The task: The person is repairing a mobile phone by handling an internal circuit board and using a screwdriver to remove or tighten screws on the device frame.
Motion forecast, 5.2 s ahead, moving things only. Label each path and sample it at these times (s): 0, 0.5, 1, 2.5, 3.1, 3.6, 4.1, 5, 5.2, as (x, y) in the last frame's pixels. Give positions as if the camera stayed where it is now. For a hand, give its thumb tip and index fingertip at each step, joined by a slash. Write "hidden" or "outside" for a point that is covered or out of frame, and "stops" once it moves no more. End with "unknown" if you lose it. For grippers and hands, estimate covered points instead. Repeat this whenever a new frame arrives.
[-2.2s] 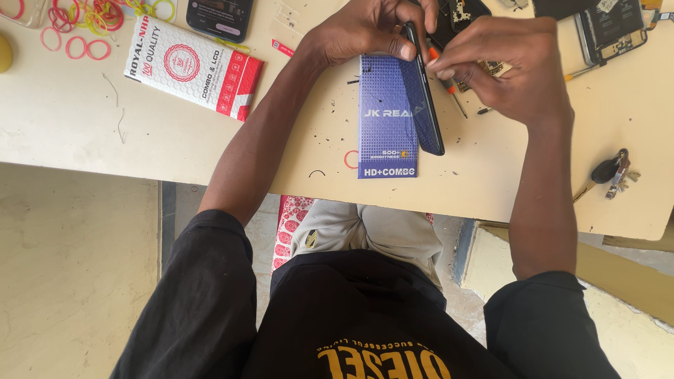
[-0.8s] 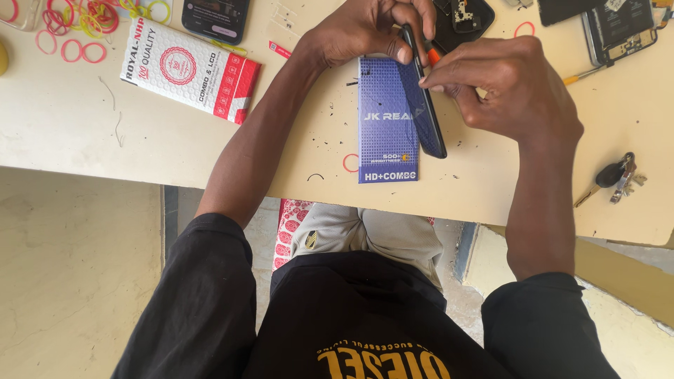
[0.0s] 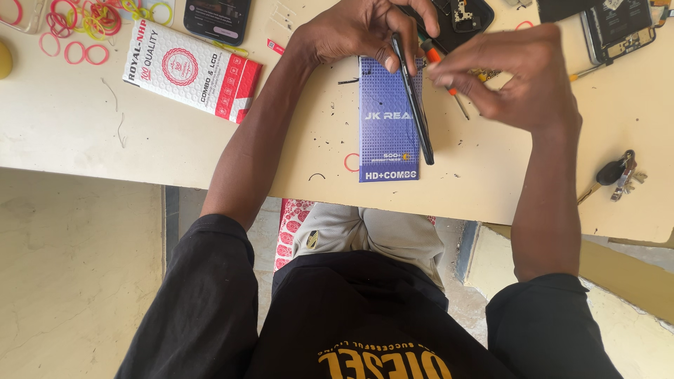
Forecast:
opened black phone frame with battery: (414, 100) (389, 91) (402, 97) (401, 101) (417, 94) stops
blue JK Real HD+Combo box: (389, 119) (384, 120) (409, 113) (407, 117) (415, 112) stops
left hand: (395, 79)/(429, 35) (375, 59)/(401, 33) (382, 63)/(406, 43) (383, 81)/(394, 64) (396, 74)/(403, 55) stops
right hand: (444, 72)/(440, 69) (403, 97)/(399, 65) (475, 37)/(474, 22) unknown

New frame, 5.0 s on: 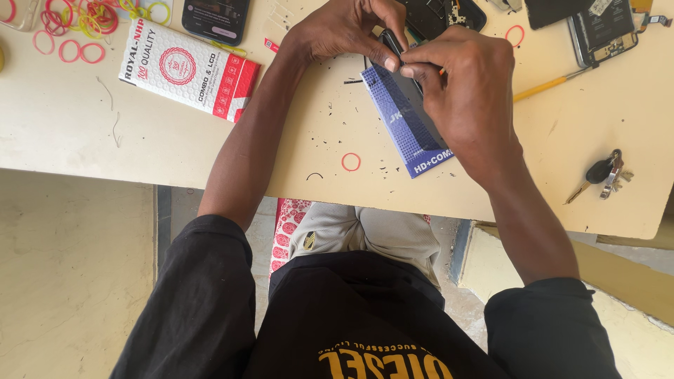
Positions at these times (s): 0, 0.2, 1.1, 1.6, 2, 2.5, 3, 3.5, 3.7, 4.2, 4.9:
opened black phone frame with battery: (413, 95) (416, 92) (402, 89) (390, 77) (402, 70) (423, 39) (420, 40) (379, 25) (386, 46) (389, 72) (389, 77)
orange and grey screwdriver: (444, 73) (444, 73) (444, 73) (444, 73) (444, 73) (444, 73) (444, 73) (444, 73) (444, 73) (521, 25) (520, 32)
left hand: (394, 75)/(405, 51) (394, 74)/(404, 51) (391, 64)/(395, 49) (374, 35)/(383, 28) (408, 34)/outside outside outside/(458, 16) outside/(425, 10) outside/(412, 53) (425, 29)/(437, 85) (430, 30)/(426, 98)
right hand: (413, 63)/(407, 56) (432, 57)/(406, 45) (437, 45)/(429, 32) (421, 68)/outside (427, 63)/(419, 30) (461, 28)/(459, 25) (462, 28)/(456, 26) outside/(531, 2) (462, 66)/(471, 59) (525, 17)/(515, 17) (462, 34)/(487, 26)

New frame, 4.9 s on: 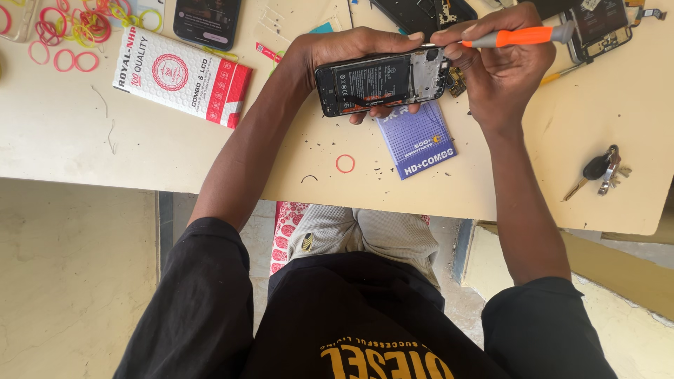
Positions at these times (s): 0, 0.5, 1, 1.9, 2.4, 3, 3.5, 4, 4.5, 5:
blue JK Real HD+Combo box: (412, 128) (412, 128) (412, 128) (412, 128) (412, 128) (412, 128) (412, 128) (412, 128) (412, 128) (398, 141)
orange and grey screwdriver: (505, 38) (489, 52) (483, 52) (465, 65) (463, 66) (466, 63) (453, 72) (513, 41) (501, 50) (518, 9)
left hand: (420, 36)/(418, 101) (421, 35)/(414, 104) (419, 30)/(412, 105) (418, 30)/(417, 95) (418, 30)/(419, 94) (419, 29)/(418, 97) (421, 30)/(418, 100) (425, 34)/(427, 96) (424, 32)/(423, 98) (420, 64)/(446, 93)
right hand: (452, 38)/(476, 30) (440, 52)/(463, 44) (436, 50)/(456, 43) (426, 54)/(437, 51) (424, 54)/(438, 51) (421, 54)/(439, 50) (414, 52)/(425, 55) (462, 38)/(485, 33) (461, 44)/(473, 39) (502, 20)/(529, 6)

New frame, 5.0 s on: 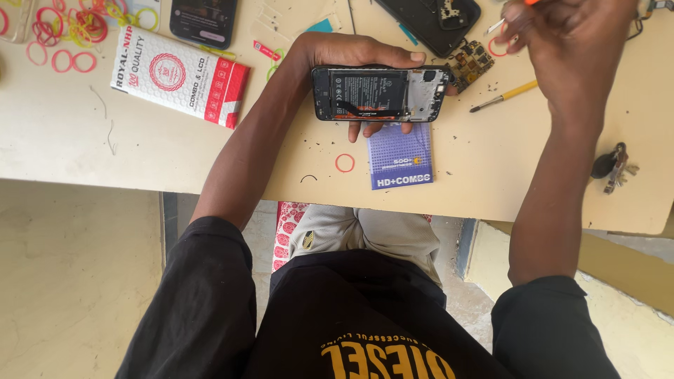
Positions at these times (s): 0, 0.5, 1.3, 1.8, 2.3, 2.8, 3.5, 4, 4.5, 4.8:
opened black phone frame with battery: (380, 94) (375, 82) (380, 90) (379, 95) (378, 96) (379, 93) (380, 87) (390, 66) (404, 44) (419, 41)
orange and grey screwdriver: (521, 6) (502, 31) stops
left hand: (422, 64)/(448, 92) (418, 39)/(445, 84) (422, 51)/(445, 92) (421, 63)/(418, 117) (421, 62)/(420, 116) (422, 57)/(424, 109) (419, 40)/(424, 103) (414, 8)/(441, 74) outside/(455, 28) outside/(461, 14)
right hand: (505, 17)/(533, 3) (478, 62)/(508, 27) (435, 16)/(440, 0) (462, 34)/(490, 12) unknown

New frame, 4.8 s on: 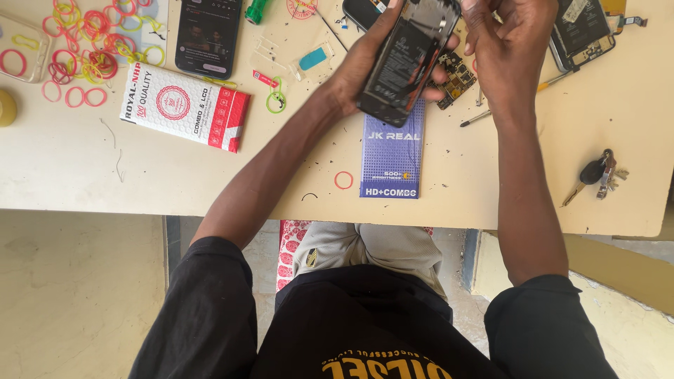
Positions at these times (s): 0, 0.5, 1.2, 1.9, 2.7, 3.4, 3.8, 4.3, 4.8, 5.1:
opened black phone frame with battery: (409, 57) (423, 52) (423, 63) (405, 66) (405, 71) stops
left hand: outside/(448, 31) (383, 10)/outside (391, 30)/outside (373, 31)/(411, 28) (375, 38)/(407, 33) (377, 39)/(403, 25) (379, 39)/(418, 37) (383, 39)/(427, 44) (384, 42)/(425, 42) (384, 43)/(423, 37)
right hand: outside/(468, 1) (447, 36)/(435, 32) (423, 39)/(429, 21) (407, 41)/(406, 22) (402, 39)/(403, 22) (399, 45)/(399, 24) (403, 48)/(412, 24) (407, 46)/(413, 36) stops

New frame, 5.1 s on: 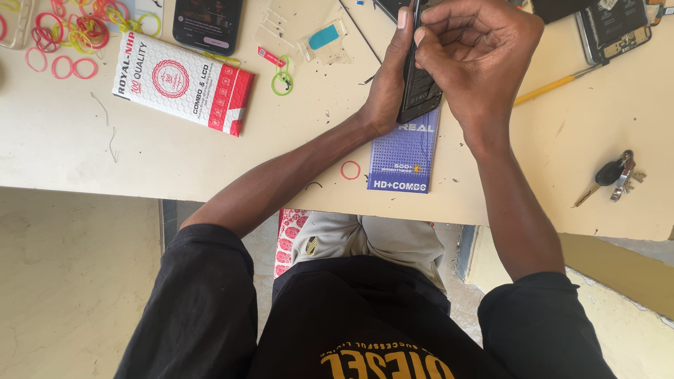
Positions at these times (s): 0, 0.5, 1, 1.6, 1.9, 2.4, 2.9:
blue JK Real HD+Combo box: (403, 136) (403, 136) (403, 136) (403, 136) (403, 136) (394, 139) (391, 144)
left hand: (397, 26)/(439, 22) (399, 27)/(439, 23) (399, 27)/(439, 20) (397, 19)/(445, 36) (399, 17)/(444, 43) (404, 24)/(445, 61) outside/(458, 55)
right hand: (424, 30)/(428, 18) (425, 33)/(431, 16) (421, 33)/(426, 21) (422, 49)/(424, 17) (423, 44)/(422, 22) (422, 42)/(425, 25) (460, 15)/(458, 6)

